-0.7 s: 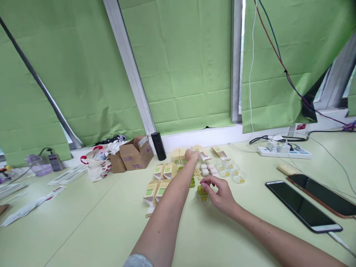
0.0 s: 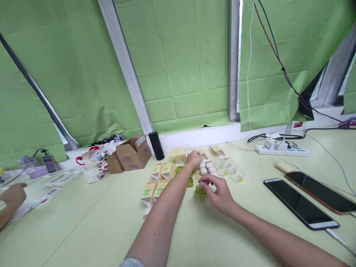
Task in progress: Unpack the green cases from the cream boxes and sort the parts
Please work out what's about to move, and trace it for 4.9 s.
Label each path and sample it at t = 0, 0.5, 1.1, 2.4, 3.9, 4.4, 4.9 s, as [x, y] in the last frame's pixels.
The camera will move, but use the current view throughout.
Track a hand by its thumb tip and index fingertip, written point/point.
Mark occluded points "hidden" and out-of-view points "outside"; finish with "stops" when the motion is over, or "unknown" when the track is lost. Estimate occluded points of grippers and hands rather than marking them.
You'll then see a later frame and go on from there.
cream cardboard box: [202, 156] [206, 154] [211, 153] [207, 154] stops
green plastic case: [200, 191] [200, 191] [200, 191] [201, 191] [202, 175] [202, 175] [198, 176]
clear plastic cover: [201, 197] [201, 197] [201, 197] [201, 196] [203, 179] stops
left hand: [202, 159]/[200, 154] [205, 158]/[205, 152] [211, 155]/[208, 152] [201, 198]/[201, 184] [190, 182]/[191, 176] [190, 181]/[193, 180] [189, 180]/[190, 177]
right hand: [202, 182]/[200, 187] [203, 182]/[200, 186] [204, 181]/[201, 184] [202, 182]/[201, 185] [206, 176]/[203, 177] [207, 174]/[205, 173] [201, 181]/[205, 168]

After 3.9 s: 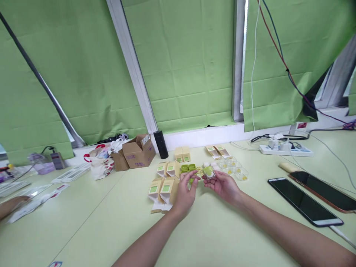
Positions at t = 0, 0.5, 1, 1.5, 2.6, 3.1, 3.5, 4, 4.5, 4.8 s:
green plastic case: [208, 171] [208, 172] [204, 173] [200, 176] [200, 180] [193, 177] stops
clear plastic cover: [209, 176] [209, 175] [207, 176] [203, 177] [204, 180] [208, 174] [218, 163] [228, 172] [229, 174] [230, 175]
left hand: [197, 178]/[198, 172] [197, 177]/[199, 177] [195, 176]/[196, 173] [196, 177]/[197, 174] [196, 180]/[197, 183] [189, 173]/[187, 175] [187, 171]/[185, 175] [188, 172]/[186, 176] [188, 172]/[187, 176] [190, 176]/[188, 178]
right hand: [212, 172]/[209, 173] [213, 170]/[211, 170] [207, 177]/[211, 165] [204, 182]/[207, 167] [203, 188]/[202, 172] [211, 181]/[208, 171] [224, 167]/[221, 169] [239, 176]/[236, 179] [237, 175]/[231, 172] [222, 166]/[217, 164]

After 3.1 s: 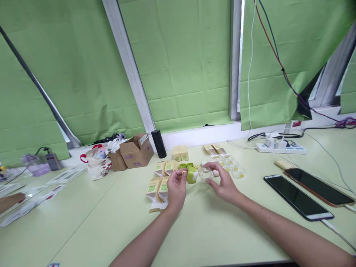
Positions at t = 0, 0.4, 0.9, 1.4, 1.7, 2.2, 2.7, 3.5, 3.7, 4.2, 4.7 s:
green plastic case: [191, 176] [188, 173] [189, 174] [189, 174] [190, 175] [195, 181] [199, 176] [197, 177] stops
clear plastic cover: [206, 173] [215, 161] [225, 170] [226, 172] [227, 173] [230, 176] stops
white rounded cube: [195, 176] [192, 173] [193, 174] [193, 174] [192, 174] [198, 180] [203, 175] [203, 178] [203, 179] [201, 179] [200, 179]
left hand: [187, 172]/[185, 173] [185, 170]/[183, 174] [185, 171]/[184, 175] [186, 171]/[184, 175] [188, 175]/[186, 177] [193, 180]/[191, 181] [188, 172]/[188, 177] [196, 179]/[195, 173] [198, 181]/[197, 173] [199, 181]/[198, 172] [198, 181]/[199, 175]
right hand: [208, 180]/[206, 169] [221, 166]/[219, 167] [236, 174]/[233, 177] [234, 173]/[229, 170] [219, 165]/[214, 163] [206, 183]/[194, 175] [203, 179]/[200, 173] [201, 182]/[203, 174] [203, 183]/[201, 174] [204, 183]/[197, 173] [203, 182]/[195, 175]

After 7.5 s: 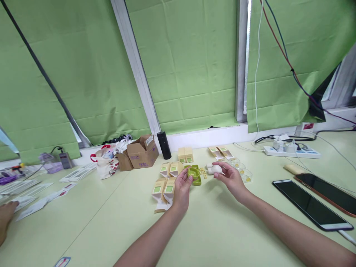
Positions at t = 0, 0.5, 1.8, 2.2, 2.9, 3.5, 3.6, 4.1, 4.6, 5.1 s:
green plastic case: [194, 173] [194, 174] [194, 174] [195, 174] [199, 176] [203, 179] stops
white rounded cube: [217, 170] [214, 172] [213, 176] [213, 177] [213, 177] [213, 177] [213, 177] hidden hidden hidden
left hand: [193, 176]/[190, 168] [193, 175]/[190, 167] [195, 177]/[191, 168] [196, 178]/[192, 168] [197, 175]/[197, 178] [198, 175]/[205, 182] [198, 175]/[204, 183] [200, 180]/[198, 175] [202, 183]/[203, 178] [200, 181]/[202, 180]
right hand: [214, 173]/[214, 165] [217, 175]/[210, 169] [219, 176]/[213, 169] [214, 176]/[211, 171] [210, 185]/[202, 174] [209, 184]/[204, 173] [208, 184]/[205, 174] [209, 182]/[206, 172] [209, 181]/[205, 172] [208, 181]/[206, 175]

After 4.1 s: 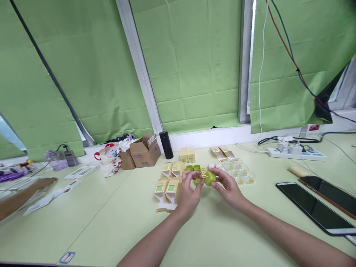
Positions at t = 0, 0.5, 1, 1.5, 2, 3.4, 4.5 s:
left hand: [202, 180]/[201, 175] [205, 183]/[205, 178] [203, 181]/[204, 180] [203, 183]/[204, 185] [203, 184]/[203, 187] [209, 187]/[207, 175] [208, 189]/[210, 178]
right hand: [212, 182]/[209, 172] [212, 181]/[208, 172] [211, 181]/[208, 175] [209, 183]/[207, 177] [209, 183]/[206, 177] [213, 185]/[207, 173] [216, 182]/[209, 184]

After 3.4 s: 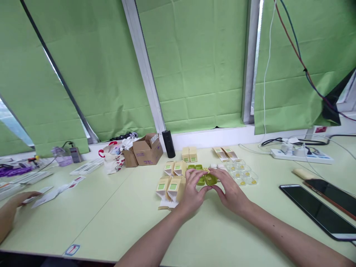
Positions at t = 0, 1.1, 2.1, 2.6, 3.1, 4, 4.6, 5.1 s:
green plastic case: [210, 179] [211, 183] [210, 182] [209, 181] [209, 180] [197, 172] stops
small cream plug: hidden hidden hidden hidden hidden [213, 179] [207, 175] [206, 176]
left hand: [211, 186]/[209, 174] [210, 188]/[212, 177] [208, 186]/[211, 175] [208, 185]/[210, 174] [206, 184]/[209, 173] [198, 177]/[196, 167] [197, 175]/[192, 165] [197, 175]/[192, 165]
right hand: [215, 185]/[210, 173] [218, 182]/[211, 183] [216, 181]/[211, 185] [216, 181]/[211, 185] [216, 181]/[212, 185] [216, 179]/[213, 181] [211, 174]/[209, 178] [209, 175]/[207, 179]

